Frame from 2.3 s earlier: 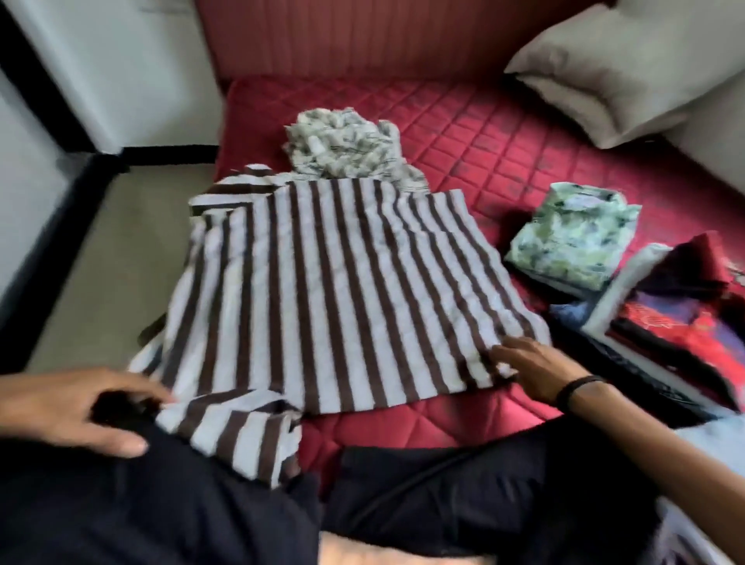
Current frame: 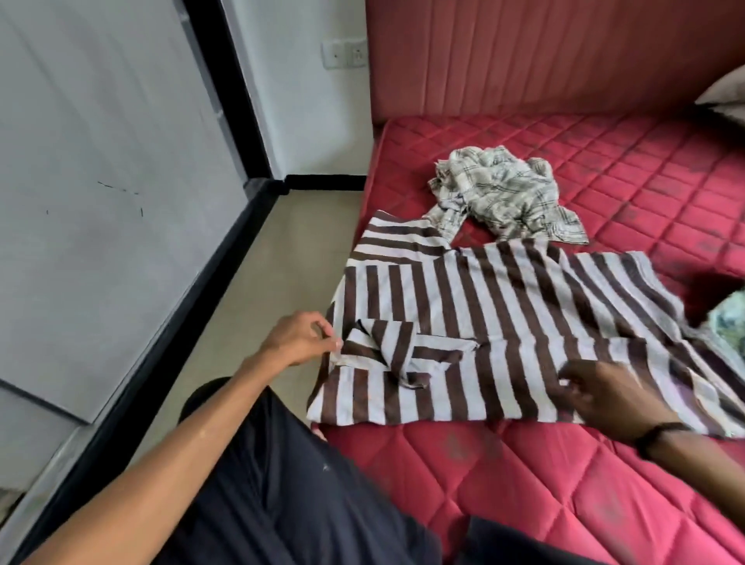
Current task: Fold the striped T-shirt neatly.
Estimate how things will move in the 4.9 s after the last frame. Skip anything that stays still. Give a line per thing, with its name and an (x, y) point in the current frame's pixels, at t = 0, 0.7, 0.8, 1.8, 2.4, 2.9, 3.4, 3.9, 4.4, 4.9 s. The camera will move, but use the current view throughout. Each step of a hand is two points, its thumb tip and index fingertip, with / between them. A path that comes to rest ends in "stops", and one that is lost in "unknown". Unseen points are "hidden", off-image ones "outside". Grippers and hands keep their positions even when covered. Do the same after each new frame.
brown and white striped T-shirt: (501, 332) (476, 323) (478, 321) (458, 324) (480, 332) (494, 354) (505, 363) (492, 362) (468, 354) (465, 354)
left hand: (349, 341)/(332, 337) (352, 323)/(356, 303) (371, 316)/(361, 276) (377, 283)/(354, 269) unknown
right hand: (552, 394)/(560, 396) (430, 292)/(418, 289) (433, 281)/(418, 279) (545, 285)/(532, 267) (668, 237)/(664, 233) outside (694, 387)/(708, 392) (695, 379)/(732, 374) (554, 346)/(566, 322) (551, 364)/(576, 338)

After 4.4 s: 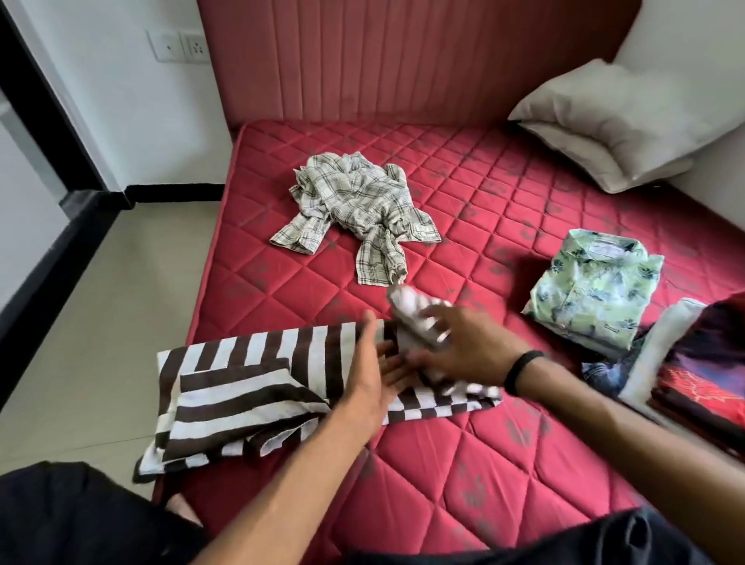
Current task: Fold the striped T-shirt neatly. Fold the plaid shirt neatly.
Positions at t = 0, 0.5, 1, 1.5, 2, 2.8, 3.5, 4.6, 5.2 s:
brown and white striped T-shirt: (332, 375) (335, 372) (445, 383) (346, 389) (350, 385) (564, 490) outside hidden (675, 358)
cream plaid button-up shirt: (356, 204) (356, 204) (356, 204) (356, 204) (356, 204) (356, 204) (356, 204) (356, 204) (362, 250)
left hand: (378, 314)/(412, 339) (351, 347)/(344, 334) (465, 401)/(459, 388) (307, 370)/(321, 376) (314, 384)/(311, 393) (534, 435)/(563, 475) outside (367, 295)/(355, 282) (366, 310)/(345, 294)
right hand: (409, 352)/(419, 324) (417, 364)/(436, 334) (545, 357)/(560, 355) (331, 417)/(339, 365) (318, 389)/(325, 348) (633, 502)/(594, 465) outside (431, 283)/(439, 266) (417, 357)/(426, 341)

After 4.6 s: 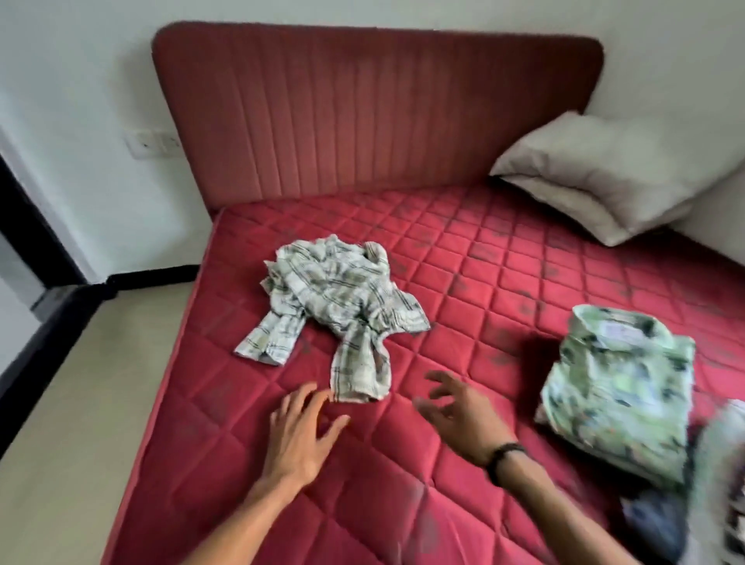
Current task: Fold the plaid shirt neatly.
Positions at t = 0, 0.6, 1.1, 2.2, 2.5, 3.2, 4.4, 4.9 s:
cream plaid button-up shirt: (338, 297) (343, 344) (344, 479) (212, 325) (220, 269) (315, 236) outside outside
left hand: (342, 416)/(330, 396) (341, 438)/(317, 415) outside unknown
right hand: (414, 405)/(423, 378) (406, 500)/(417, 472) outside outside unknown

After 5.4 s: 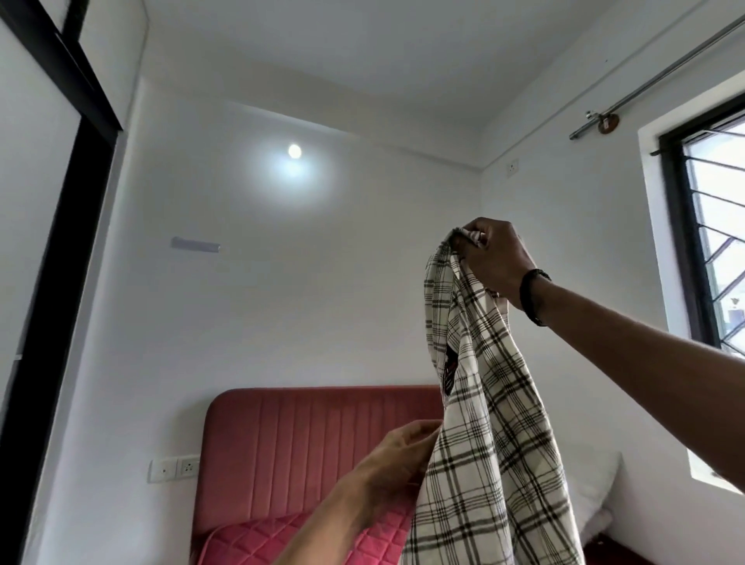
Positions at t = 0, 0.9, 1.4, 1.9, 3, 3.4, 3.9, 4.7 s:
cream plaid button-up shirt: (489, 443) (407, 492) (383, 362) outside outside outside outside outside
left hand: (457, 438)/(456, 434) (328, 393)/(284, 402) unknown
right hand: (453, 235)/(457, 243) (474, 280)/(488, 290) (586, 101)/(614, 136) (447, 505)/(463, 525) outside outside outside outside

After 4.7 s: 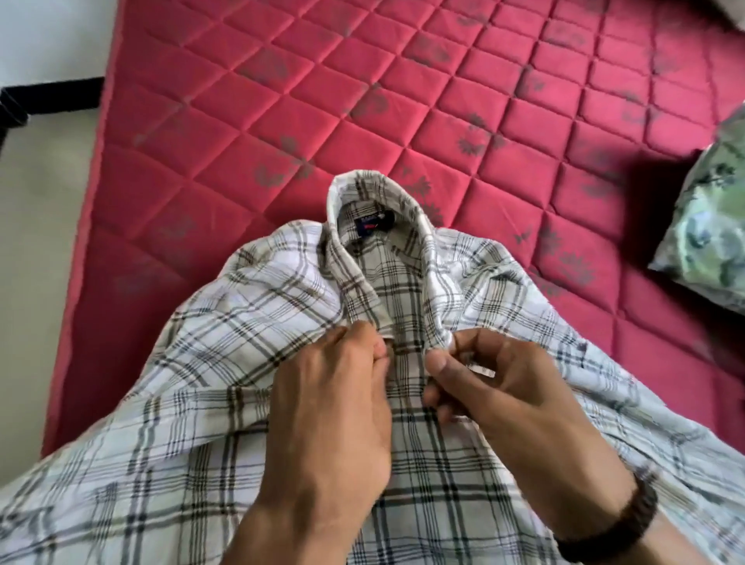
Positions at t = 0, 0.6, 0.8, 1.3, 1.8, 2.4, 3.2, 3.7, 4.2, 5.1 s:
cream plaid button-up shirt: (407, 443) (397, 455) (398, 456) (398, 464) (383, 461) (386, 460) hidden hidden hidden (376, 399)
left hand: (394, 361)/(394, 365) (408, 365)/(411, 358) (404, 367)/(405, 358) (427, 374)/(422, 362) (397, 351)/(383, 311) (321, 297)/(293, 187) unknown
right hand: (428, 352)/(431, 366) (417, 372)/(413, 382) (422, 371)/(411, 378) (408, 381)/(418, 380) (407, 372)/(410, 345) (473, 253)/(478, 204) unknown

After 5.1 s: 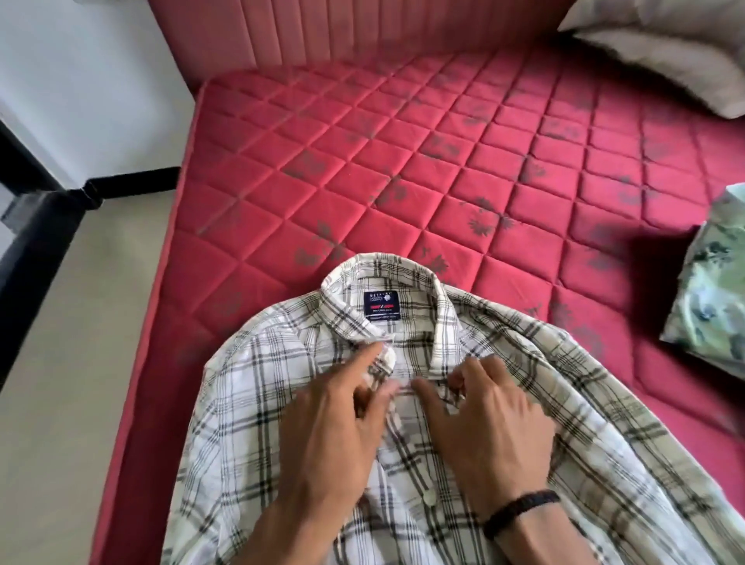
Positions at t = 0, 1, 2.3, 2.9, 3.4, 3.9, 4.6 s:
cream plaid button-up shirt: (402, 466) (413, 468) (403, 484) (408, 501) (431, 488) (445, 475) (434, 502)
left hand: (400, 384)/(389, 341) (406, 362)/(406, 359) (394, 382)/(400, 382) (400, 366)/(409, 376) (407, 360)/(408, 334) (431, 367)/(426, 358) (422, 417)/(421, 410)
right hand: (408, 380)/(450, 396) (422, 374)/(428, 383) (393, 405)/(403, 402) (417, 374)/(416, 370) (433, 417)/(450, 382) (469, 376)/(480, 390) (431, 408)/(431, 432)

